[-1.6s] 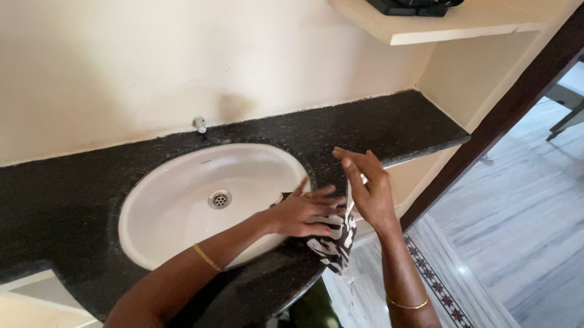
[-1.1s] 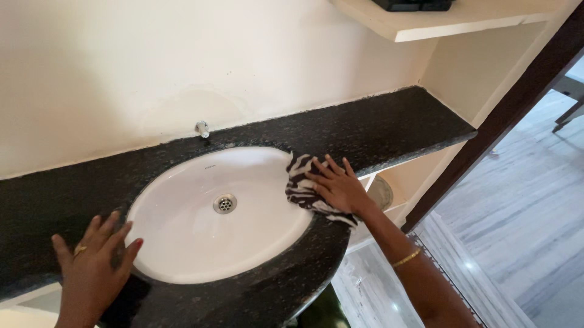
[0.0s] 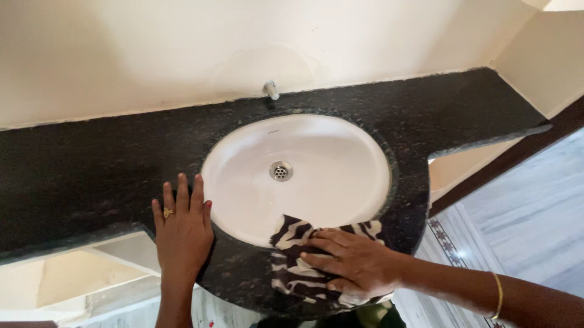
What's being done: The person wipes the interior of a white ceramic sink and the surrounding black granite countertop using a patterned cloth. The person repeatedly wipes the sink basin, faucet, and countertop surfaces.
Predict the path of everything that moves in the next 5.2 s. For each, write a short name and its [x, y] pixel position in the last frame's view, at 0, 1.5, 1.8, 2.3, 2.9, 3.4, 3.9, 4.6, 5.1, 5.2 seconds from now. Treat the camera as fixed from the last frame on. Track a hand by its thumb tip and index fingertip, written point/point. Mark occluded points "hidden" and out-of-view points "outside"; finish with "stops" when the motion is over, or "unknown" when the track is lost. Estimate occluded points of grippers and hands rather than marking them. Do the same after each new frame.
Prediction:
black and white patterned cloth: [319, 262] [299, 236] [358, 180] [299, 175] [261, 202] [261, 249] [273, 284] [189, 198] [238, 140] [250, 136]
left hand: [208, 202]/[197, 175] [200, 203]/[175, 177] [205, 205]/[179, 178] [208, 204]/[186, 179] [208, 201]/[185, 175] [203, 202]/[178, 179] [305, 268]/[278, 233] [213, 188]/[189, 158] [254, 135]/[259, 113] [267, 135]/[273, 114]
right hand: [326, 284]/[304, 254] [296, 236]/[284, 225] [351, 195]/[349, 173] [291, 184]/[284, 164] [248, 212]/[240, 189] [241, 258]/[234, 222] [306, 192]/[299, 160] [362, 93]/[359, 82] [379, 90]/[371, 87] [376, 91]/[368, 88]

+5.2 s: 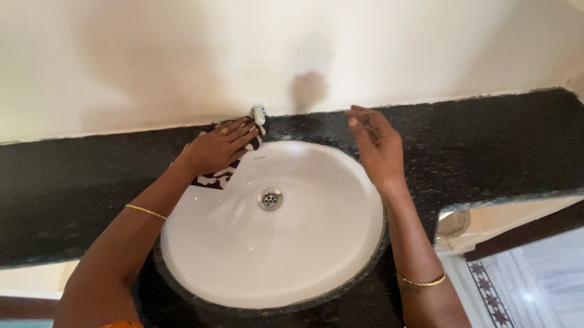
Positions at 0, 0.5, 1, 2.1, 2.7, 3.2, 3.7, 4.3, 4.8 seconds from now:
black and white patterned cloth: [226, 153] [298, 135] [359, 187] outside [403, 235] [373, 254] [375, 174] [336, 172] [227, 185]
left hand: [246, 153]/[255, 130] [316, 143]/[327, 118] [396, 196]/[409, 186] outside [443, 239]/[440, 200] [213, 181]/[209, 154] [149, 211]/[133, 188] [149, 213]/[143, 194] [147, 212]/[146, 192]
right hand: [353, 120]/[349, 114] [376, 111]/[363, 110] [418, 136]/[405, 135] [371, 174]/[386, 151] [510, 207]/[510, 180] [353, 248]/[359, 216] [368, 172]/[353, 148] [327, 183]/[309, 173] [237, 192]/[214, 198]

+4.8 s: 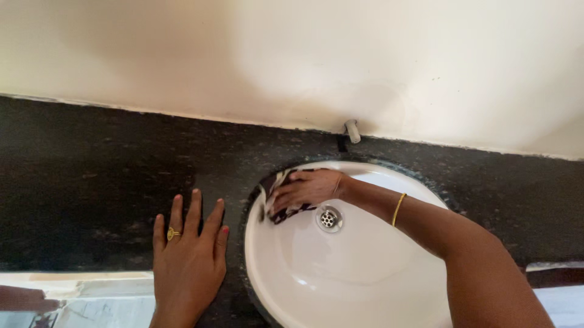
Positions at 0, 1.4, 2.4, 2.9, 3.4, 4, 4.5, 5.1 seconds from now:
black and white patterned cloth: [285, 195] outside [289, 257] [332, 223] [399, 243] outside outside [240, 237]
left hand: [227, 228]/[220, 200] [221, 214]/[217, 190] [231, 224]/[226, 200] [229, 223]/[225, 201] [222, 216]/[221, 191] outside/[310, 289] outside/[314, 281] [259, 237]/[251, 198]
right hand: [293, 203]/[271, 208] outside/[279, 300] [271, 259]/[271, 226] [320, 223]/[318, 194] [379, 253]/[388, 225] outside/[387, 257] [393, 233]/[384, 194] [408, 210]/[404, 181]

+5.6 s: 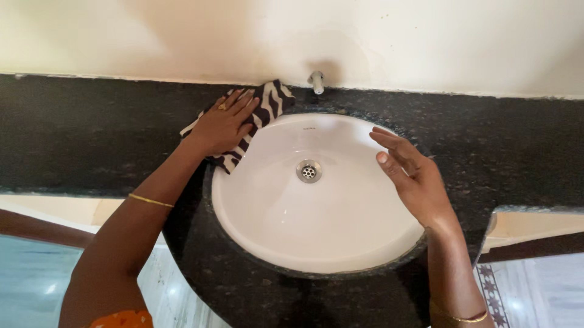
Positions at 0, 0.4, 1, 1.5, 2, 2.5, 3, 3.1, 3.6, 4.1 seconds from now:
black and white patterned cloth: [242, 123] [286, 116] [320, 112] [359, 115] [442, 163] [417, 261] [287, 307] [298, 300] [335, 304] [192, 227]
left hand: [251, 126]/[255, 98] [292, 123]/[307, 101] [324, 122]/[339, 99] [370, 123]/[379, 101] [452, 175]/[467, 160] [404, 279]/[432, 266] [204, 229]/[207, 206] [183, 197]/[181, 176] [162, 169]/[146, 140] [91, 189]/[86, 154]
right hand: [379, 154]/[374, 138] [431, 143]/[420, 135] [473, 148]/[448, 147] [481, 193]/[519, 169] [522, 219]/[568, 190] [537, 250]/[530, 190] [283, 321]/[267, 271] [260, 323]/[244, 286] outside/[276, 307] [163, 238]/[158, 205]

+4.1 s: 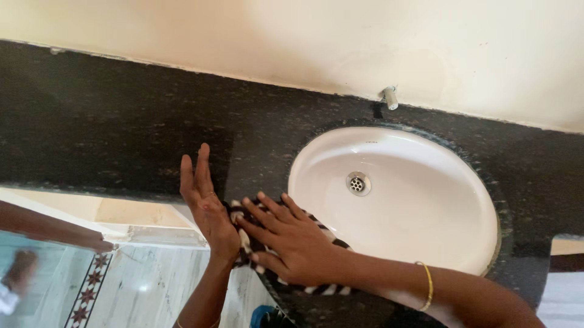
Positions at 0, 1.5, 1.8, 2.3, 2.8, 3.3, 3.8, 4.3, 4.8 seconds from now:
black and white patterned cloth: [283, 244] [380, 295] [444, 305] [347, 241] [355, 200] [438, 217] [435, 297] outside [494, 295]
left hand: [204, 204]/[186, 159] [248, 174]/[214, 147] [253, 177]/[222, 148] [255, 182]/[234, 153] [257, 182]/[237, 153] [257, 178]/[238, 151] [252, 172]/[231, 149] outside outside/[501, 286]
right hand: [255, 255]/[241, 217] [348, 318]/[333, 270] [401, 309]/[395, 266] [322, 239]/[318, 213] [340, 196]/[324, 175] [419, 211]/[406, 191] [404, 270]/[372, 257] [498, 201]/[479, 173] [570, 183]/[565, 162]

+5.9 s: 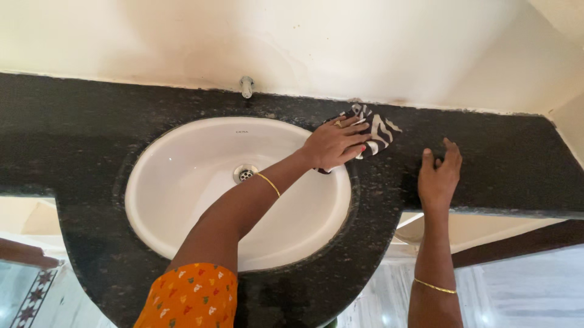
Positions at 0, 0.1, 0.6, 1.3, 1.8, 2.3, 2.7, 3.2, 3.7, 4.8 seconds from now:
black and white patterned cloth: [358, 135] [353, 133] [315, 113] [284, 108] [264, 105] [247, 107] [226, 109] [197, 109] [159, 111] [196, 212]
left hand: [364, 146]/[369, 134] [354, 149]/[363, 133] [318, 132]/[319, 111] [283, 123]/[287, 104] [264, 122]/[265, 101] [247, 126]/[245, 102] [233, 131]/[230, 103] [212, 123]/[206, 95] [178, 121]/[163, 94] [196, 233]/[213, 221]
right hand: [428, 150]/[447, 138] [429, 151]/[445, 140] [428, 156]/[435, 149] [426, 158]/[430, 155] [426, 161]/[429, 155] [426, 162]/[431, 156] [426, 162]/[430, 156] [426, 161]/[430, 155] [430, 159]/[433, 156] [433, 164]/[438, 156]

